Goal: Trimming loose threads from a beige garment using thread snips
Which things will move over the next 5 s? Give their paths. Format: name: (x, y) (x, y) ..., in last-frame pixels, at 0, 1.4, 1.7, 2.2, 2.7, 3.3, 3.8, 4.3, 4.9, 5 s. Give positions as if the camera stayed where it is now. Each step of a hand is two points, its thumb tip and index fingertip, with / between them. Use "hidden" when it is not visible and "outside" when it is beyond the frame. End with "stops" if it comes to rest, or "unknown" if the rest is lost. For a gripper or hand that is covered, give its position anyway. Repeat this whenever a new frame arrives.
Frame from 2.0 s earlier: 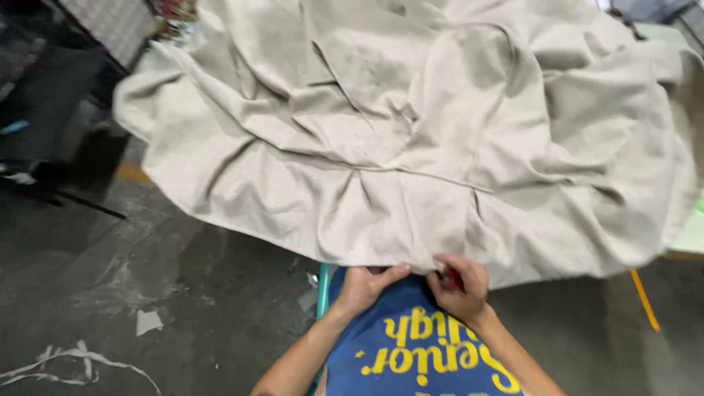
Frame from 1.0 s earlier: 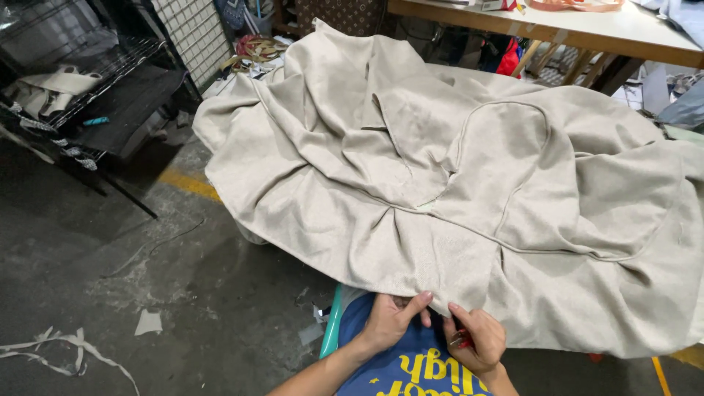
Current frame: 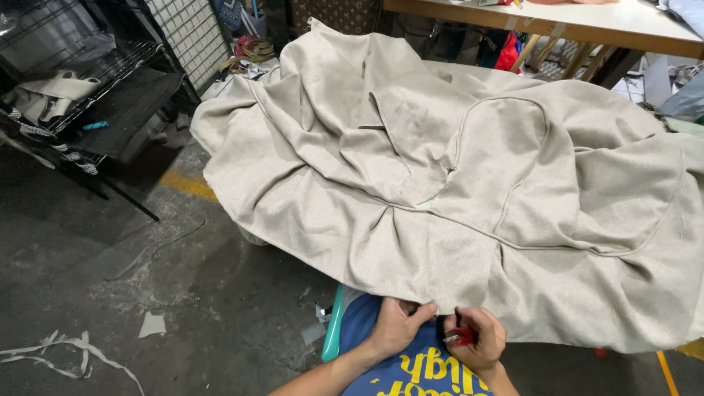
beige garment: (445, 192) (453, 169) (449, 183) (453, 167) (441, 167) (446, 168) (458, 170) (450, 186) (466, 181) (468, 182)
red thread snips: (461, 335) (500, 179) (500, 177) (500, 173) (497, 211) (505, 231) (510, 238) (502, 241) stops
left hand: (436, 305)/(427, 303) (422, 240)/(419, 206) (416, 242)/(417, 200) (427, 216)/(437, 201) (428, 207)/(429, 200) (403, 225)/(412, 198) (390, 219)/(395, 191) outside outside outside
right hand: (450, 315)/(460, 310) (501, 184)/(501, 178) (499, 178)/(504, 178) (500, 176)/(504, 174) (496, 223)/(495, 201) (495, 235)/(496, 214) (494, 240)/(500, 214) (486, 236)/(492, 224) stops

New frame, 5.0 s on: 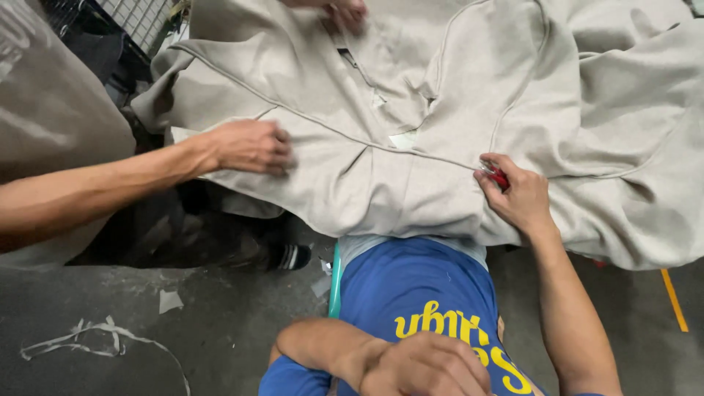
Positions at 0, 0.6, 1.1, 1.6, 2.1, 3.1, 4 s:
beige garment: (440, 121) (432, 56) (432, 56) (432, 56) (432, 56) (436, 69) (399, 95)
red thread snips: (496, 177) (561, 280) (465, 271) (466, 269) (468, 269) (589, 202) (583, 148)
left hand: outside (452, 395)/outside outside/(489, 393) (401, 257)/(405, 251) (385, 218)/(386, 210) (355, 183)/(337, 161) (342, 189)/(340, 180)
right hand: (479, 175)/(485, 158) (587, 280)/(570, 254) (453, 263)/(440, 264) (454, 260)/(441, 262) (454, 259)/(441, 261) (575, 206)/(575, 208) (582, 158)/(587, 120)

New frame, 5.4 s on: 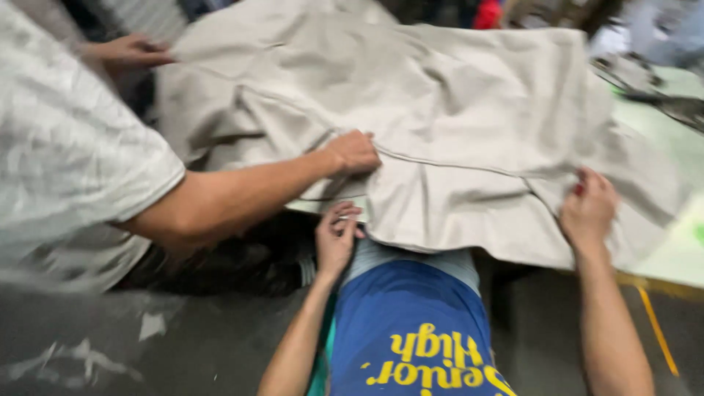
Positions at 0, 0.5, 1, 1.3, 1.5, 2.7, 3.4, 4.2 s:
beige garment: (401, 126) (475, 121) (490, 120) (457, 117) (443, 134) (415, 129) (416, 132) (393, 143)
red thread snips: (579, 189) (588, 188) (590, 185) (590, 191) (590, 184) (537, 190) (538, 191) (507, 154)
left hand: (354, 216)/(352, 206) (351, 212)/(349, 202) (407, 193)/(415, 175) (456, 176)/(482, 171) (294, 152)/(267, 142) (316, 186)/(312, 184) (307, 179)/(295, 175) (446, 248)/(445, 242)
right hand: (578, 190)/(579, 169) (584, 191)/(589, 167) (582, 183)/(579, 168) (584, 185)/(581, 171) (585, 193)/(585, 174) (521, 188)/(527, 175) (523, 190)/(526, 174) (482, 145)/(484, 140)

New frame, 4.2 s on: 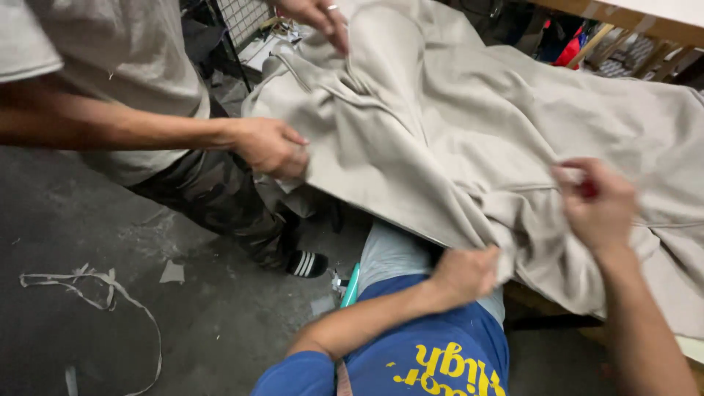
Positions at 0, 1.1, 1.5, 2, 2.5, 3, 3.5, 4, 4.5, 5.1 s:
beige garment: (473, 148) (483, 155) (484, 158) (483, 154) (490, 153) (487, 158) (486, 157) (483, 166) (470, 165) (466, 165)
red thread snips: (584, 188) (541, 202) (538, 206) (540, 209) (618, 210) (611, 208) (617, 208) (608, 207) stops
left hand: (489, 268)/(490, 262) (398, 213)/(399, 204) (358, 169)/(336, 127) (373, 156)/(353, 114) (315, 111)/(308, 92) (345, 70)/(348, 65) (499, 210)/(503, 199) (350, 155)/(343, 142) (323, 164)/(330, 152) (315, 164)/(287, 136)
right hand: (559, 173)/(561, 168) (543, 211)/(543, 200) (542, 216)/(543, 207) (540, 215)/(538, 197) (623, 195)/(611, 202) (618, 191)/(611, 201) (624, 189)/(617, 199) (616, 193)/(609, 199) stops

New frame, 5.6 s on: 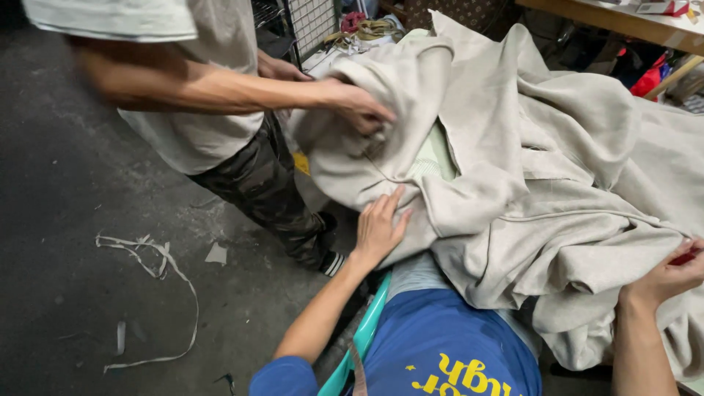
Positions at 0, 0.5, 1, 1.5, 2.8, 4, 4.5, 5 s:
beige garment: (517, 181) (516, 187) (518, 186) (518, 186) (519, 182) (485, 175) (512, 174) (530, 177)
left hand: (406, 210)/(399, 187) (353, 201)/(344, 192) (356, 234)/(347, 217) (378, 244)/(378, 238) (352, 218)/(345, 216) (327, 136)/(323, 118) (398, 182)/(409, 183) (407, 153)/(390, 99)

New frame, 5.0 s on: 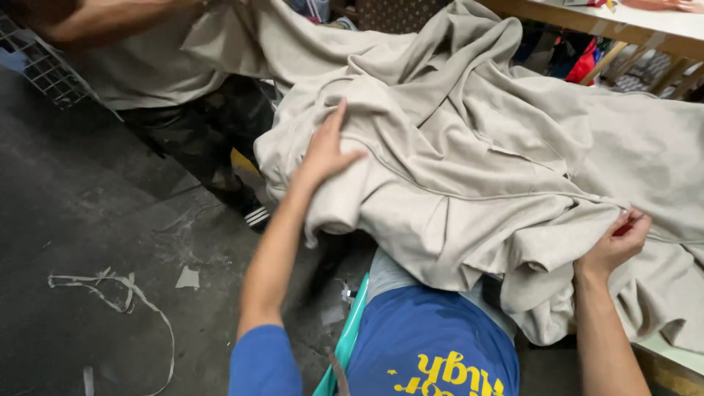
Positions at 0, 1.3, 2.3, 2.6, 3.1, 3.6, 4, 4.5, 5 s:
beige garment: (484, 165) (476, 170) (491, 179) (491, 178) (492, 179) (493, 180) (492, 178) (497, 176) (502, 181)
red thread snips: (624, 228) (624, 224) (623, 224) (622, 225) (623, 225) (622, 224) (620, 224) (618, 224) (590, 239)
left hand: (366, 154)/(343, 101) (382, 207)/(372, 181) (394, 217)/(385, 189) (393, 217)/(385, 190) (396, 217)/(402, 202) (395, 218)/(404, 207) (398, 219)/(404, 206) (399, 219)/(402, 214) (333, 193)/(335, 193)
right hand: (630, 211)/(624, 218) (629, 207)/(624, 218) (630, 207)/(622, 217) (629, 209)/(624, 216) (629, 208)/(624, 216) (629, 208)/(623, 214) (629, 206)/(621, 218) (626, 207)/(619, 213) (581, 230)/(579, 225)

